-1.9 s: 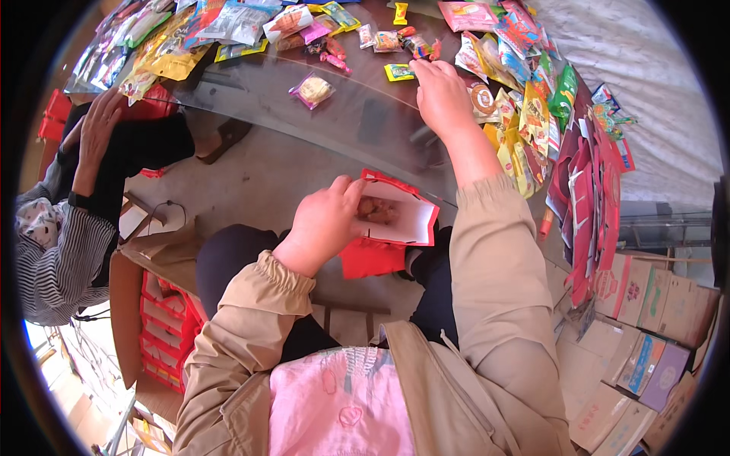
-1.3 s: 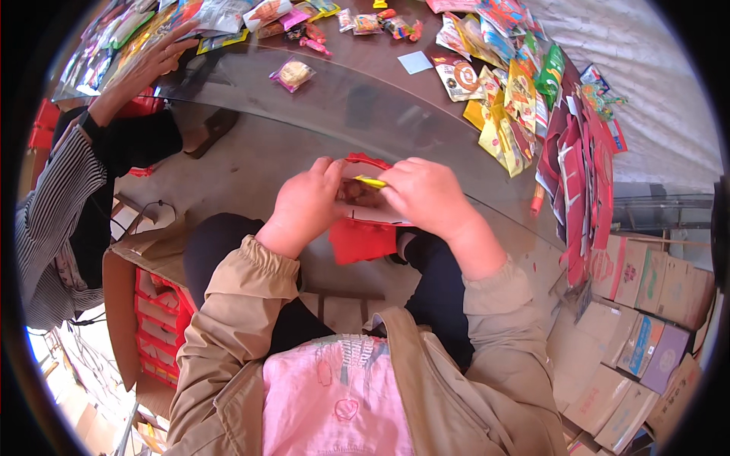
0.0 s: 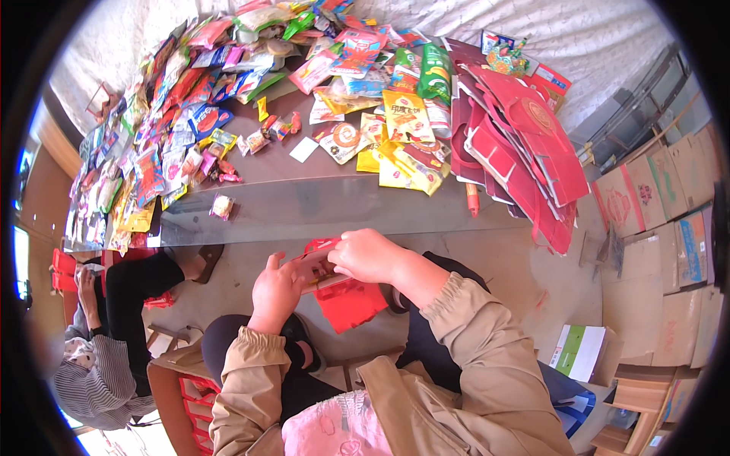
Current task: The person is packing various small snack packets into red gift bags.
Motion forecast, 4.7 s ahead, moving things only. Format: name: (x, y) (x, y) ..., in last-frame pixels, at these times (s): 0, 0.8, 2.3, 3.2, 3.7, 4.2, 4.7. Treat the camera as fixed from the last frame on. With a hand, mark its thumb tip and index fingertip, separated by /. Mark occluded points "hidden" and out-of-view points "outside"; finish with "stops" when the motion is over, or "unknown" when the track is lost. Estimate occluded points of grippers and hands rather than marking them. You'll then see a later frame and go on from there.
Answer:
large white and yellow snack pouch: hidden hidden (243, 65) (251, 72) (280, 110) (249, 157) (279, 224)
left hand: (299, 281)/(297, 268) (313, 257)/(312, 238) (293, 191)/(277, 160) (285, 176)/(266, 148) (284, 184)/(266, 154) (290, 202)/(255, 167) (304, 248)/(304, 206)
right hand: (340, 270)/(342, 263) (346, 229)/(346, 224) (284, 119)/(287, 101) (278, 74)/(280, 78) (290, 121)/(294, 78) (297, 190)/(290, 116) (322, 193)/(319, 172)

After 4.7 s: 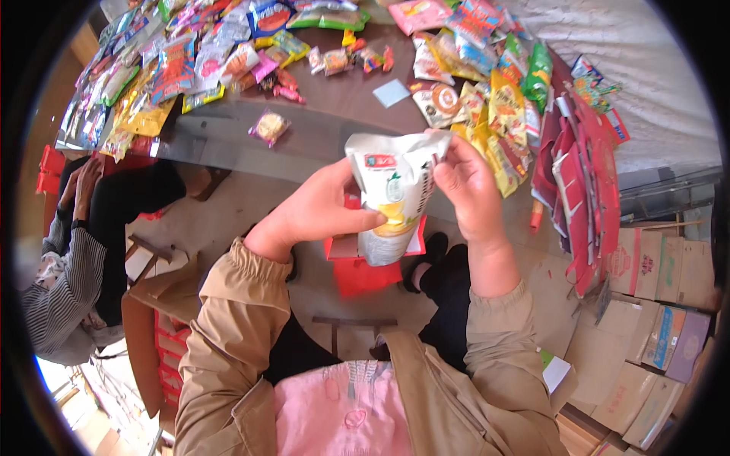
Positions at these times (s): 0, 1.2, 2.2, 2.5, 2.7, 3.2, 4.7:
red paper gift bag: (351, 244) (362, 236) (366, 225) (366, 220) (369, 218) (384, 223) (352, 228)
large white and yellow snack pouch: (394, 194) (365, 241) (346, 228) (337, 225) (344, 222) (356, 232) (332, 239)
left hand: (380, 217)/(388, 163) (321, 223)/(323, 209) (337, 233)/(334, 207) (321, 215)/(326, 202) (324, 216)/(328, 200) (341, 231)/(348, 201) (325, 217)/(329, 207)
right hand: (437, 166)/(425, 133) (401, 246)/(394, 235) (364, 225)/(353, 209) (363, 249)/(351, 209) (391, 242)/(387, 241) (389, 251)/(385, 248) (386, 265)/(363, 232)

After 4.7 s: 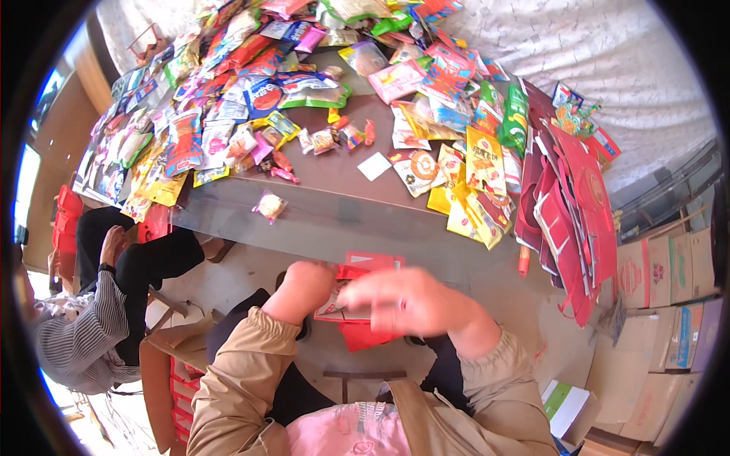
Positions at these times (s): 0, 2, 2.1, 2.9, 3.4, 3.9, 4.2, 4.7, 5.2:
red paper gift bag: (351, 291) (361, 291) (361, 292) (367, 298) (369, 299) (365, 293) stops
large white and yellow snack pouch: (332, 302) (341, 290) stops
green-edged snack packet: (314, 98) (350, 307) (350, 307) (367, 306) (368, 303) (364, 305) (358, 310) (354, 311) (349, 311)
light blue and white snack packet: (451, 114) (451, 114) (451, 114) (451, 114) (458, 111) (387, 242) (362, 300) stops
right hand: (370, 325)/(348, 298) (399, 311)/(381, 302) (394, 312)/(377, 305) (436, 210)/(430, 193) (460, 139)/(457, 120) (451, 258)/(440, 242) (398, 314)/(391, 304) (385, 314)/(383, 307) (376, 320)/(376, 308)

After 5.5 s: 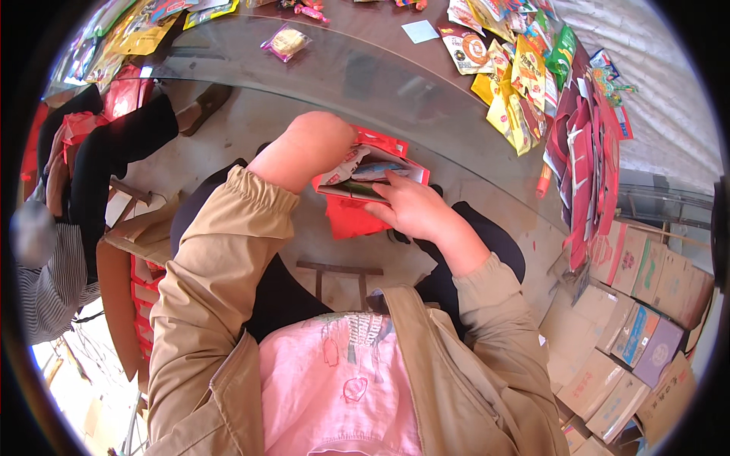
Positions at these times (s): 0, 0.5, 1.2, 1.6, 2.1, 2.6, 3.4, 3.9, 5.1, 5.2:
red paper gift bag: (370, 172) (365, 178) (371, 182) (361, 184) (368, 190) (382, 186) (378, 186) (401, 171) (393, 181) (395, 183)
large white and yellow snack pouch: (344, 166) (344, 174) hidden hidden (331, 189) hidden hidden hidden hidden hidden
green-edged snack packet: (358, 187) (365, 190) (375, 188) (369, 188) (376, 193) (388, 187) (377, 189) hidden hidden hidden
light blue and white snack packet: (378, 171) (374, 170) (392, 166) (393, 171) (389, 175) (416, 171) (398, 173) hidden hidden hidden
left hand: (334, 147)/(338, 146) (345, 157)/(345, 151) (348, 169)/(365, 147) (366, 168)/(381, 160) (373, 175)/(379, 173) (365, 180)/(381, 174) (346, 172)/(349, 169) (383, 191)/(391, 179) (389, 179)/(397, 170) (390, 180)/(398, 172)
right hand: (373, 209)/(383, 193) (397, 220)/(395, 186) (405, 218)/(406, 192) (402, 204)/(396, 191) (368, 252)/(362, 243) (347, 263)/(334, 237) (371, 270)/(349, 255) (402, 201)/(394, 186) (405, 175)/(401, 151) (408, 176)/(402, 152)

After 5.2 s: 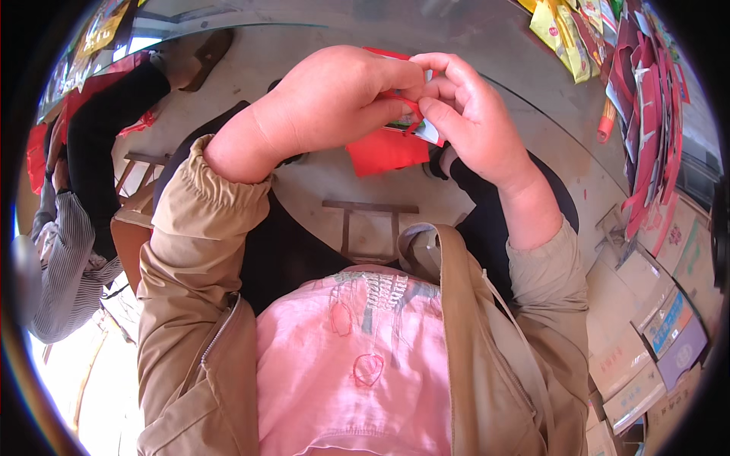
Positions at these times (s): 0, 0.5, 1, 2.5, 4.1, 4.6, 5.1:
red paper gift bag: (405, 109) (404, 110) (402, 113) hidden (182, 331) stops
left hand: (397, 106)/(407, 95) (390, 101)/(390, 97) (390, 114)/(388, 110) unknown
right hand: (424, 99)/(412, 68) (452, 112)/(435, 91) (472, 128)/(462, 110) (507, 68)/(497, 54) (536, 56)/(529, 46) unknown

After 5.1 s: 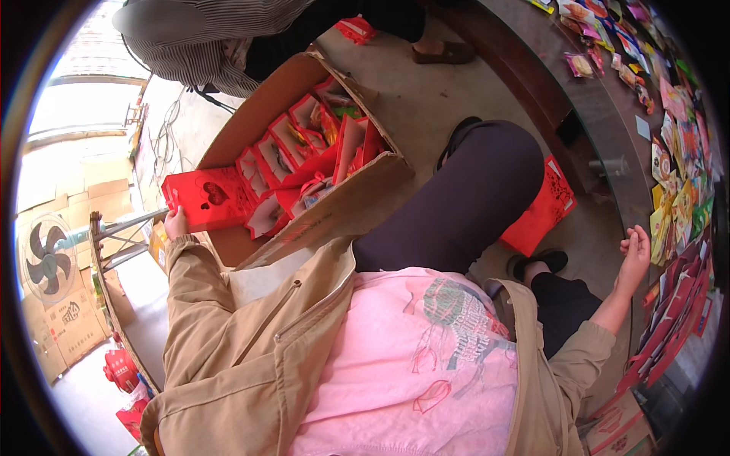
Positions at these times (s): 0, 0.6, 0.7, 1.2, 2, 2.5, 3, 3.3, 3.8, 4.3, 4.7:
left hand: (179, 204)/(179, 210) (182, 206)/(176, 212) (183, 204)/(173, 213) (162, 177)/(145, 191) (377, 161)/(382, 131) (379, 160)/(381, 133) (376, 158)/(385, 136) (378, 160)/(388, 138) (379, 159)/(389, 139) stops
right hand: (634, 233)/(634, 225) (628, 234)/(628, 226) (629, 237)/(629, 229) (613, 229)/(614, 222) (576, 255)/(584, 236) (571, 253)/(580, 233) (572, 251)/(581, 232) (570, 256)/(579, 235) (568, 242)/(576, 220) stops

